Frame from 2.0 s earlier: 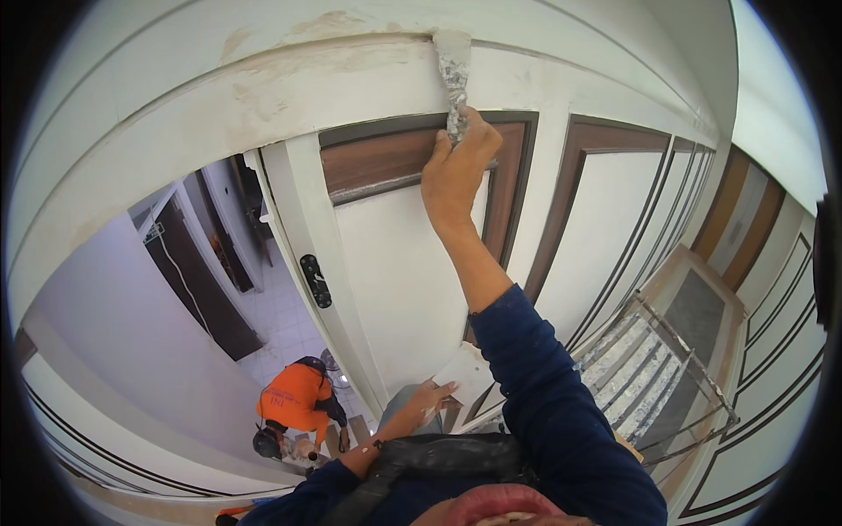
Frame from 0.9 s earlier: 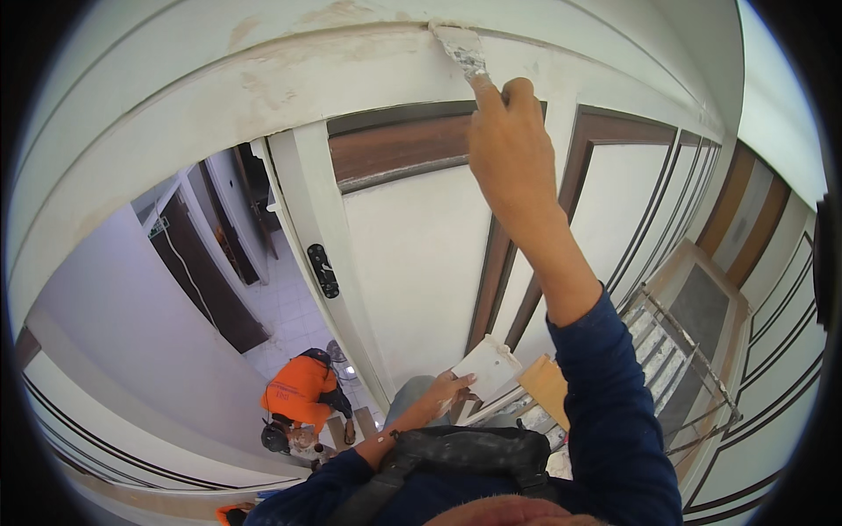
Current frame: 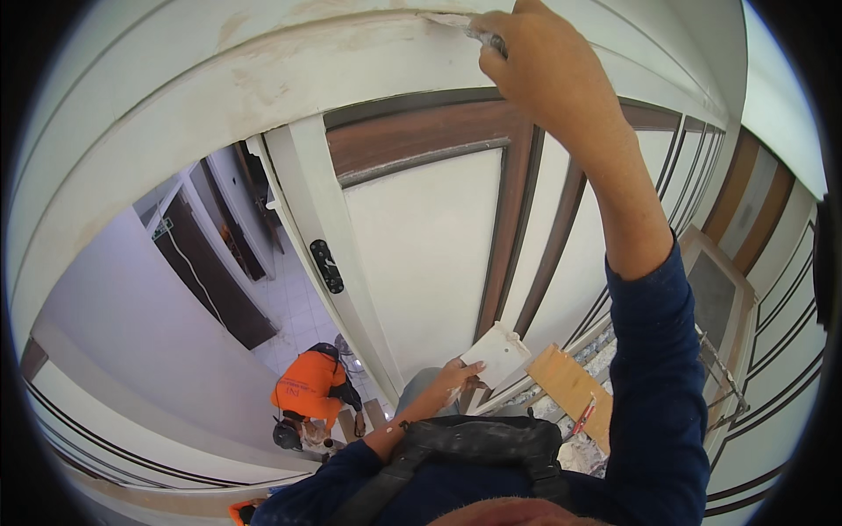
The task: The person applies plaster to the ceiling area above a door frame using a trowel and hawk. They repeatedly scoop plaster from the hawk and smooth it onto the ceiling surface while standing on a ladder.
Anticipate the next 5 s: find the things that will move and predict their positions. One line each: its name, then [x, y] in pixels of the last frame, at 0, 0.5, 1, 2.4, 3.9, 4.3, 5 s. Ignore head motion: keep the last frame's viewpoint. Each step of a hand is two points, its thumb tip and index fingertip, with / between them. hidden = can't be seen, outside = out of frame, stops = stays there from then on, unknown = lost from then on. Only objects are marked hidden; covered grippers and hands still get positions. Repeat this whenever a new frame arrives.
plaster-stained metal putty knife: [474, 30] [507, 45] [530, 60] [563, 314] [496, 70] [546, 113] [546, 275]
small white square board (hawk): [496, 355] [495, 353] [492, 350] [489, 269] [462, 333] [464, 335] [490, 284]
left hand: [483, 364]/[487, 359] [482, 363]/[487, 358] [478, 358]/[482, 353] [449, 283]/[481, 265] [444, 345]/[453, 327] [454, 347]/[455, 332] [462, 282]/[473, 280]
right hand: [499, 54]/[498, 38] [532, 74]/[524, 46] [563, 80]/[551, 53] [588, 333]/[577, 321] [515, 121]/[504, 85] [563, 146]/[561, 124] [556, 309]/[557, 284]

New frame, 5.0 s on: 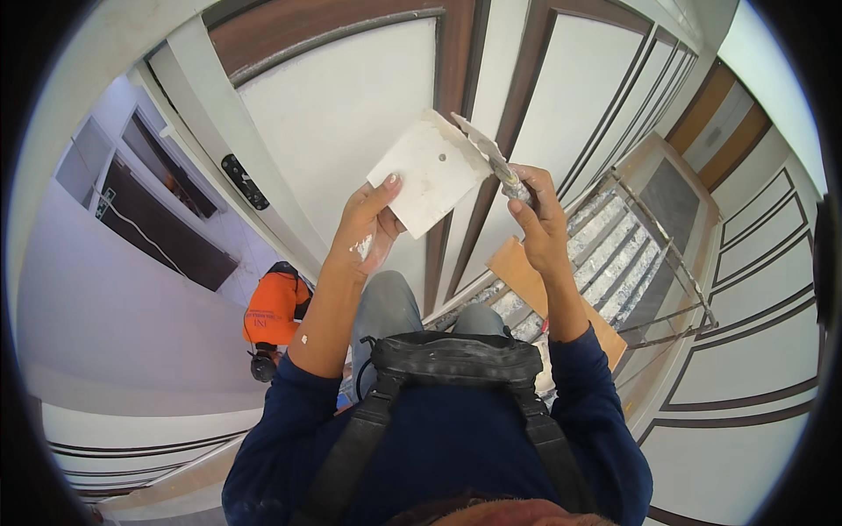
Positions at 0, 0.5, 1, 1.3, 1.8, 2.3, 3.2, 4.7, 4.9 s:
plaster-stained metal putty knife: [497, 160] [507, 182] [496, 197] [495, 201] outside outside [521, 376] hidden hidden
small white square board (hawk): [429, 174] [431, 193] [417, 163] [406, 153] [415, 219] [402, 235] [431, 267] hidden hidden
left hand: [393, 173]/[410, 170] [392, 185]/[411, 186] [397, 181]/[405, 157] [372, 181]/[391, 152] [399, 235]/[405, 213] [390, 246]/[390, 230] [407, 265]/[415, 274] [305, 123]/[322, 79] [307, 126]/[321, 87]
right hand: [511, 200]/[511, 171] [531, 203]/[524, 175] [521, 215]/[509, 203] [523, 223]/[507, 207] outside [512, 19]/outside [508, 396]/[518, 384] unknown

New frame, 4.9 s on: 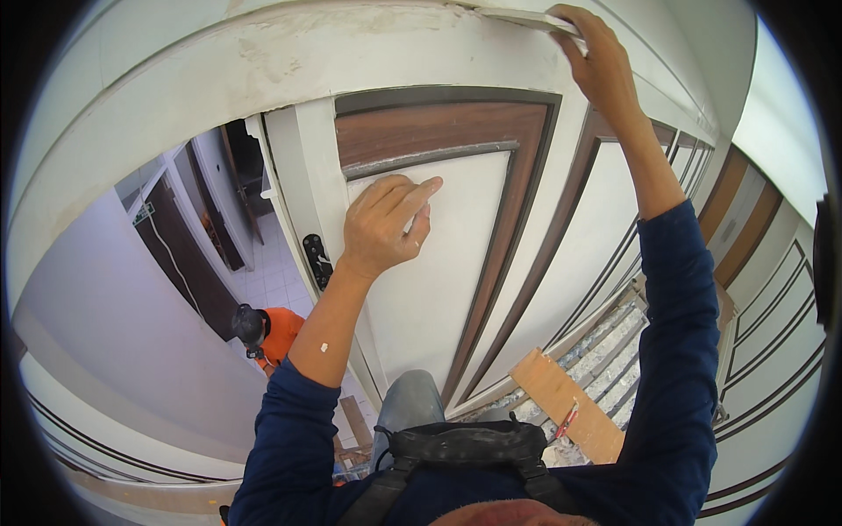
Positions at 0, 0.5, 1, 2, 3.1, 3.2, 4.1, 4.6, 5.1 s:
small white square board (hawk): [526, 20] [524, 9] [501, 13] [495, 16] [504, 20] [499, 17] [502, 15] [487, 12] [467, 7]
left hand: [420, 203]/[436, 183] [416, 212]/[434, 194] [415, 217]/[434, 200] [413, 220]/[432, 202] [422, 223]/[437, 201] stops
right hand: [561, 29]/[559, 16] [557, 20]/outside [534, 20]/[535, 9] [533, 25]/[535, 13] [536, 32]/[540, 24] [530, 30]/[534, 21] [538, 28]/[546, 20] [537, 29]/[542, 19] [522, 22]/[526, 8]

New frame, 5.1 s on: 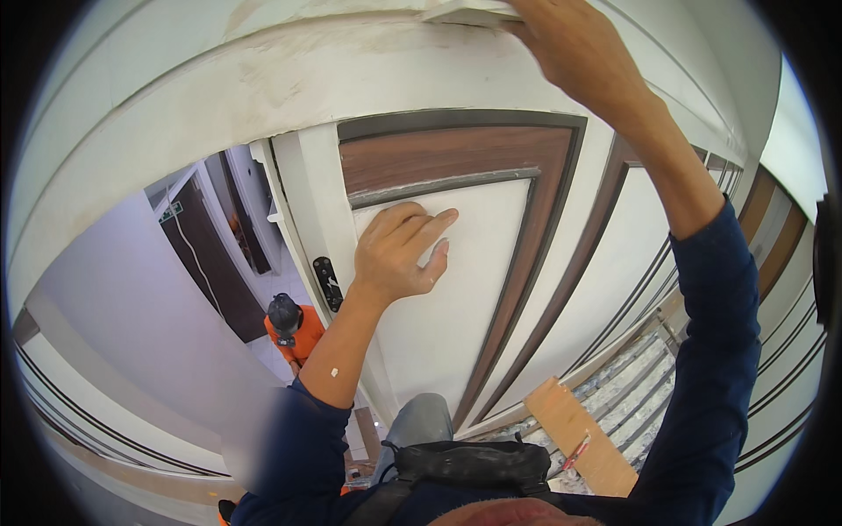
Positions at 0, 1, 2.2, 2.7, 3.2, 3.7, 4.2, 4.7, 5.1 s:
small white square board (hawk): [471, 13] outside [535, 28] [491, 15] [511, 20] [520, 25] [523, 26] [543, 30] [598, 51]
right hand: [528, 24]/[531, 10] outside [560, 38]/[565, 29] [534, 27]/[539, 17] [553, 31]/[560, 24] [556, 33]/[557, 21] [562, 37]/[564, 23] [573, 41]/[572, 25] [630, 63]/[631, 47]

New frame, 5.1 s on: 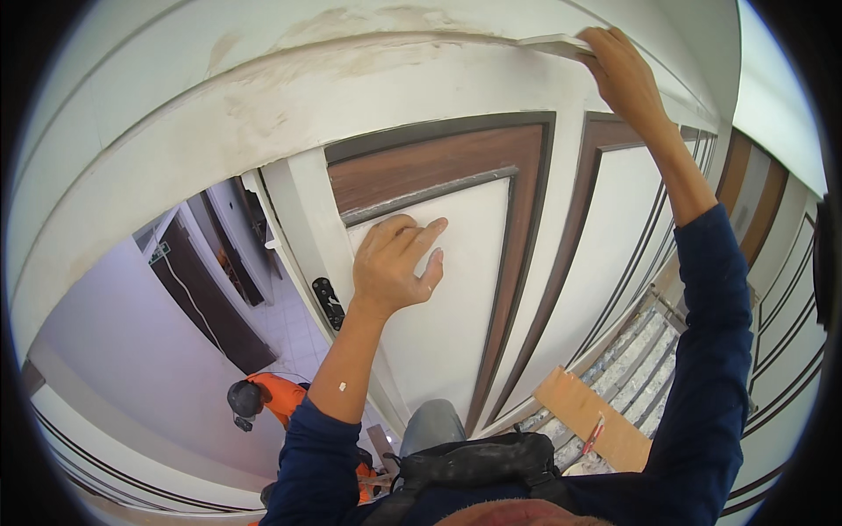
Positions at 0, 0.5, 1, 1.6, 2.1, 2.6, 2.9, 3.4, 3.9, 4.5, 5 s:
plaster-stained metal putty knife: hidden hidden [578, 483] [587, 487] [574, 484] [581, 486] [578, 485] [592, 486] [575, 480] [590, 497] [625, 314]
small white square board (hawk): [555, 46] [528, 353] [504, 394] [481, 393] [473, 395] [469, 396] [470, 396] [466, 397] [473, 397] [453, 377] [477, 394]
left hand: [434, 251]/[443, 224] [519, 385]/[518, 369] [503, 405]/[500, 398] [480, 401]/[473, 396] [472, 402]/[465, 396] [467, 403]/[462, 398] [468, 403]/[462, 398] [464, 405]/[459, 400] [469, 404]/[464, 399] [453, 385]/[447, 381] [473, 407]/[466, 405]
right hand: [587, 53]/[586, 37] [533, 373]/[539, 357] [565, 489]/[581, 483] [593, 495]/[597, 493] [575, 491]/[577, 490] [587, 488]/[588, 490] [582, 484]/[583, 487] [598, 485]/[602, 487] [574, 492]/[576, 492] [597, 505]/[592, 508] [624, 349]/[627, 332]

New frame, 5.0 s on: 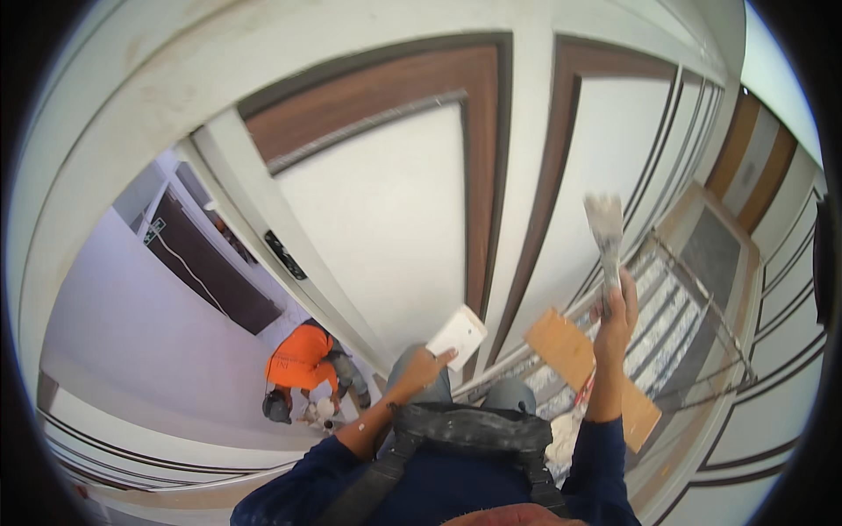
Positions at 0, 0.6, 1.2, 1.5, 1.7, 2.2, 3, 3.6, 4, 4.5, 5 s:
plaster-stained metal putty knife: [609, 250] [389, 9] outside outside outside outside outside outside outside outside [624, 329]
small white square board (hawk): [455, 338] [433, 339] [445, 340] [448, 341] [444, 342] [441, 340] [441, 341] [434, 346] [438, 344] [437, 344] [418, 346]
left hand: [451, 352]/[445, 350] [431, 352]/[432, 347] [442, 351]/[443, 348] [445, 355]/[446, 346] [440, 354]/[440, 349] [439, 353]/[440, 350] [438, 355]/[439, 349] [434, 358]/[434, 353] [435, 355]/[436, 351] [434, 356]/[434, 353] [413, 359]/[414, 353]
right hand: [609, 291]/[613, 270] [391, 71]/[405, 28] outside [482, 1]/outside outside outside outside outside [475, 3]/outside [469, 21]/outside [628, 345]/[634, 327]

